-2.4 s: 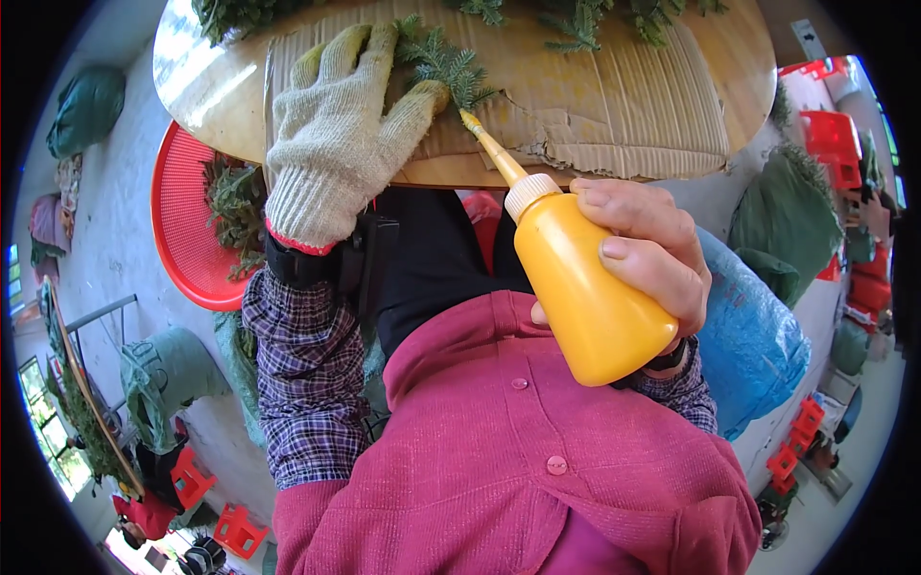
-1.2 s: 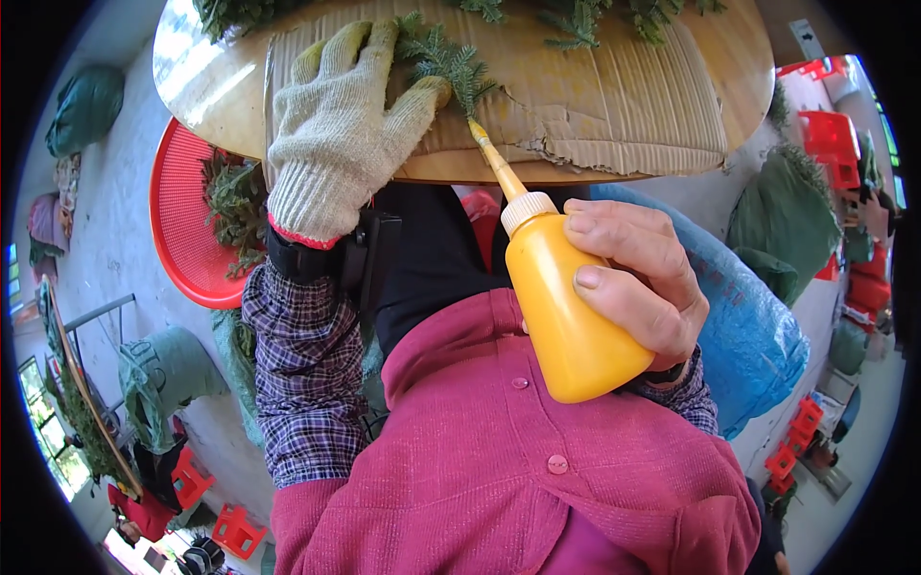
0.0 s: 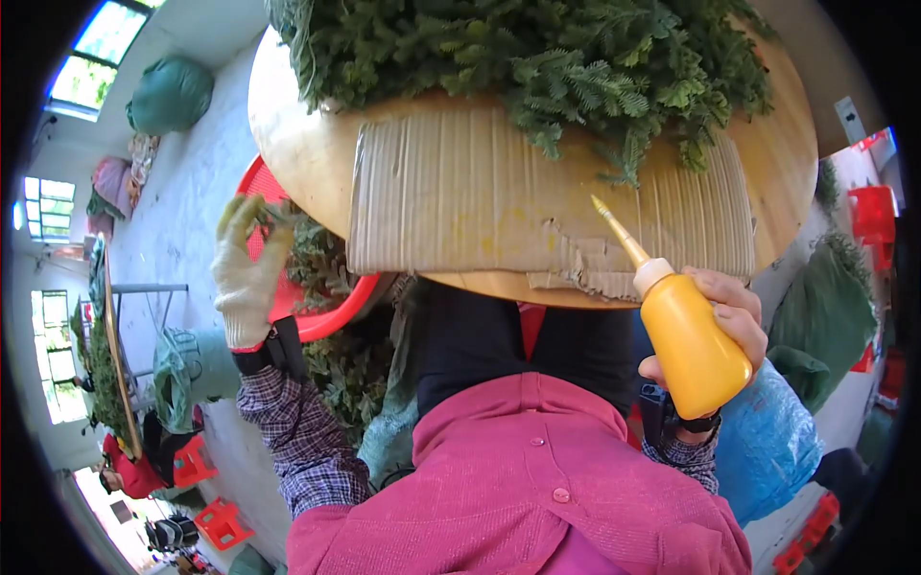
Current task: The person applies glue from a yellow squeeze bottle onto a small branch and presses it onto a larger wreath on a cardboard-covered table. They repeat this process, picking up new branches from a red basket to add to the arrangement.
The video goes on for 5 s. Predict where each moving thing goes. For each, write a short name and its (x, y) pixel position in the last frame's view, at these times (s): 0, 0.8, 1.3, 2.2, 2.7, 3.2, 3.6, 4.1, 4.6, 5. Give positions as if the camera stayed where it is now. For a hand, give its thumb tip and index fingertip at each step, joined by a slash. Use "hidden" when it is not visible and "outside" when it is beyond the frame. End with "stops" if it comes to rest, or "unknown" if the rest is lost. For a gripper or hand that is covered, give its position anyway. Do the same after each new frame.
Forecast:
yellow squeeze bottle: (682, 328) (684, 318) (687, 324) (696, 329) (629, 302) (581, 259) (580, 256) (587, 257) (594, 268) (600, 278)
small fir sprig: hidden (447, 58) (412, 107) (485, 185) (484, 178) (484, 173) (485, 173) (491, 174) stops
left hand: (267, 234)/(254, 199) (422, 128)/(413, 83) (327, 161)/(346, 133) (463, 199)/(441, 161) (471, 198)/(430, 125) (487, 205)/(433, 125) (487, 207)/(433, 128) (484, 205)/(441, 136) (485, 204)/(452, 147) (484, 201)/(453, 146)
right hand: (630, 371)/(724, 311) (630, 358)/(715, 301) (634, 358)/(719, 308) (638, 373)/(739, 307) (575, 353)/(676, 266) (530, 309)/(612, 217) (532, 304)/(612, 212) (539, 299)/(615, 221) (547, 304)/(622, 232) (554, 308)/(629, 243)

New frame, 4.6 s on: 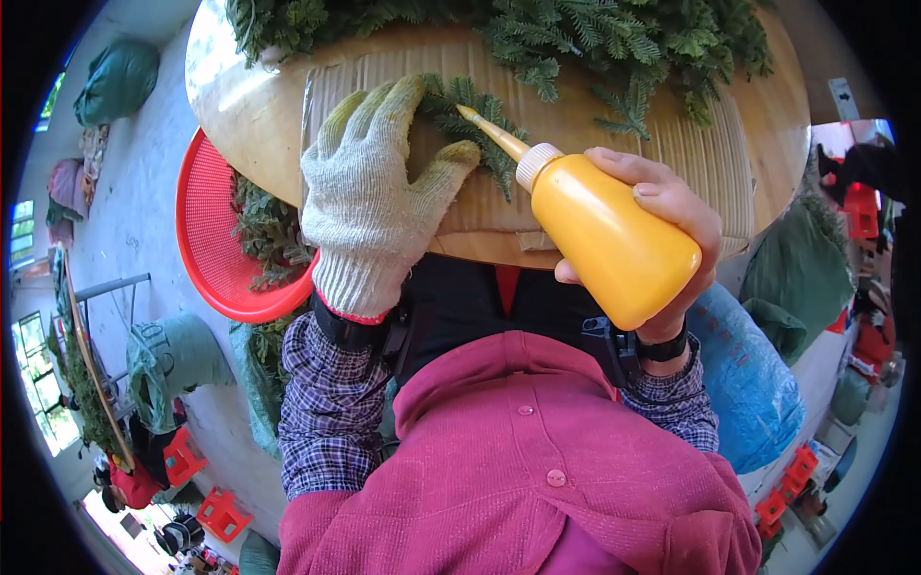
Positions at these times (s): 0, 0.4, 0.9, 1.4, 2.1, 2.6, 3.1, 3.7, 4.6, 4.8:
yellow squeeze bottle: (603, 229) (610, 241) (613, 254) (620, 275) (629, 314) (630, 330) (634, 346) (704, 324) (706, 289) (718, 285)
left hand: (460, 152)/(420, 87) (459, 149)/(421, 86) (459, 147)/(419, 88) (463, 145)/(422, 83) (461, 145)/(417, 86) (465, 142)/(419, 85) (463, 142)/(418, 86) (493, 136)/(439, 59) (273, 166)/(246, 123) (513, 61)/outside
right hand: (543, 268)/(641, 190) (550, 272)/(650, 204) (551, 284)/(651, 222) (561, 300)/(659, 249) (564, 338)/(676, 296) (595, 337)/(665, 313) (584, 368)/(672, 334) (653, 370)/(757, 317) (645, 324)/(748, 267) (657, 317)/(753, 269)

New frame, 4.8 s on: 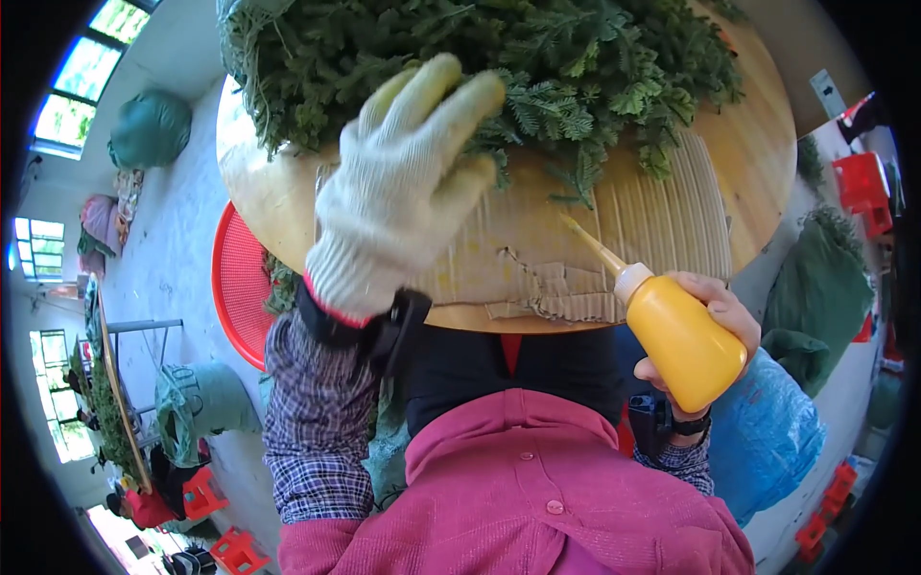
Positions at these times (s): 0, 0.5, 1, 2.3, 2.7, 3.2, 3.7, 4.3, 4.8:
yellow squeeze bottle: (678, 332) (684, 333) (682, 330) (675, 333) (676, 332) (678, 327) (651, 333) (577, 349) (534, 332)
small fir sprig: hidden (502, 107) (411, 206) (433, 220) (406, 201) (405, 218) (414, 224) (417, 217) (420, 218)
left hand: (473, 155)/(484, 86) (450, 101)/(450, 72) (392, 234)/(376, 213) (436, 244)/(403, 199) (399, 228)/(368, 186) (406, 228)/(375, 184) (425, 231)/(389, 195) (431, 234)/(387, 192) (433, 235)/(390, 200)
right hand: (620, 368)/(713, 311) (628, 372)/(720, 315) (629, 378)/(720, 304) (622, 383)/(713, 306) (623, 381)/(716, 301) (622, 383)/(714, 300) (606, 403)/(688, 303) (534, 402)/(612, 325) (489, 371)/(564, 302)

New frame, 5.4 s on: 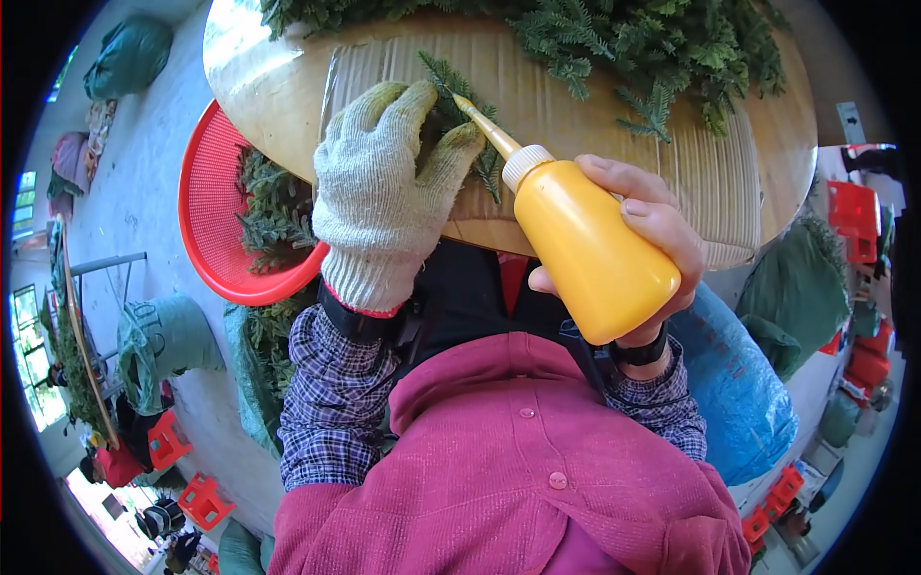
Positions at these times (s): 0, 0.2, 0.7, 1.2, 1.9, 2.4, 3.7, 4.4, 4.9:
yellow squeeze bottle: (583, 239) (584, 239) (579, 234) (579, 244) (586, 261) (593, 273) (609, 319) (618, 349) (614, 354)
left hand: (466, 137)/(431, 92) (463, 137)/(429, 94) (448, 127)/(432, 90) unknown
right hand: (517, 277)/(630, 209) (516, 277)/(629, 210) (515, 266)/(625, 204) (537, 261)/(608, 220) (545, 283)/(614, 236) (553, 290)/(619, 247) (578, 331)/(643, 297) (599, 362)/(648, 334) (596, 365)/(639, 336)

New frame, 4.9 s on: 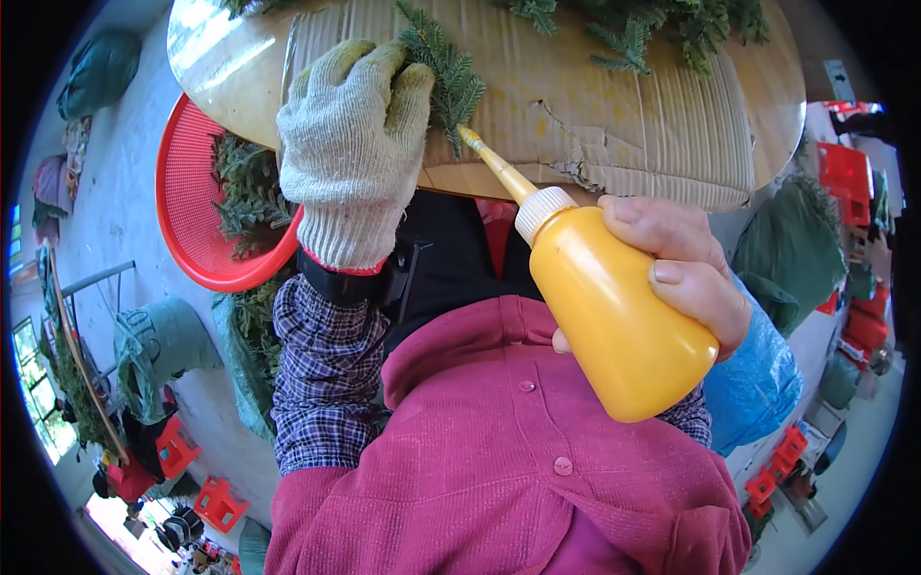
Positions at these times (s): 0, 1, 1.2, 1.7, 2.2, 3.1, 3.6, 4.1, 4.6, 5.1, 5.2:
yellow squeeze bottle: (610, 296) (662, 313) (700, 292) (708, 257) (727, 251) (725, 246) (684, 191) (689, 218) (685, 215) (719, 243) (727, 250)
small fir sprig: (442, 72) (447, 71) (453, 76) (166, 172) hidden hidden hidden hidden hidden hidden hidden
small fir sprig: hidden hidden hidden hidden hidden (417, 85) (435, 100) (449, 90) (452, 82) (461, 78) (460, 77)
left hand: (416, 70)/(397, 47) (417, 68)/(392, 30) (458, 84)/(423, 22) (181, 179)/(152, 164) (487, 39)/outside (348, 88)/(392, 64) (369, 86)/(413, 68) (358, 22)/outside (445, 121)/(434, 77) (448, 117)/(439, 77) (450, 119)/(441, 78)
right hand: (591, 311)/(637, 273) (605, 352)/(718, 298) (629, 343)/(756, 289) (637, 300)/(762, 238) (657, 287)/(770, 236) (661, 308)/(768, 221) (619, 252)/(732, 146) (624, 280)/(734, 175) (623, 276)/(732, 170) (661, 330)/(773, 210) (662, 334)/(779, 212)

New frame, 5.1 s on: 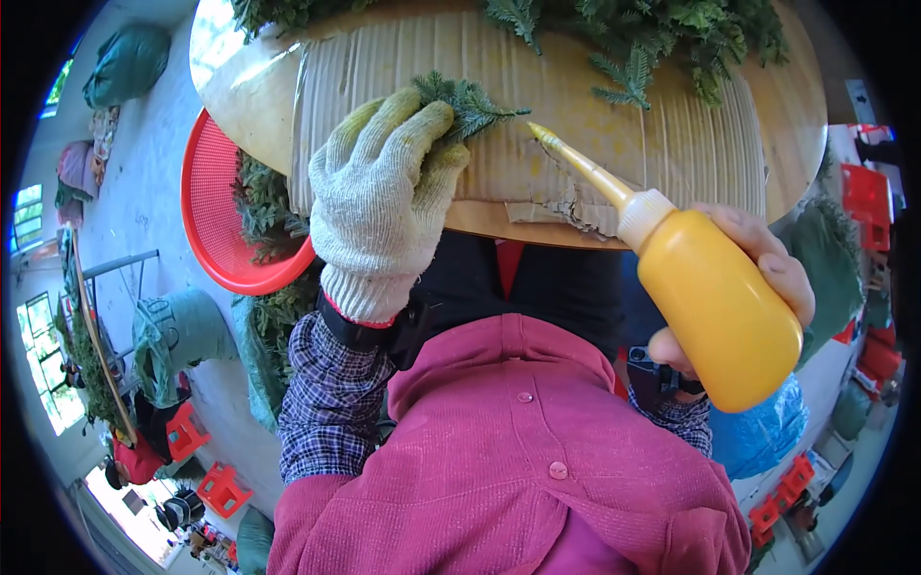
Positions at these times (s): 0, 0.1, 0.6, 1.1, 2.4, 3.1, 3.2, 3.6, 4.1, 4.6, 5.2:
yellow squeeze bottle: (705, 292) (711, 301) (622, 238) (620, 238) (648, 270) (668, 272) (669, 272) (675, 272) (702, 275) (432, 255) (339, 202)
small fir sprig: (465, 108) (463, 107) (462, 106) (462, 106) (466, 106) (465, 103) (466, 103) (464, 105) (463, 101) (468, 104) (428, 127)
left hand: (450, 148)/(440, 110) (451, 150)/(441, 111) (457, 153)/(443, 117) (455, 154)/(442, 115) (452, 150)/(444, 118) (450, 149)/(443, 118) (451, 148)/(443, 118) (447, 150)/(440, 120) (444, 147)/(438, 114) (344, 268)/(402, 167) (256, 196)/(316, 117)
right hand: (641, 372)/(765, 262) (641, 377)/(770, 265) (555, 299)/(678, 190) (552, 293)/(663, 194) (578, 310)/(705, 228) (596, 313)/(721, 234) (598, 314)/(724, 233) (608, 312)/(727, 235) (630, 315)/(761, 247) (438, 306)/(413, 305) (454, 157)/(437, 97)

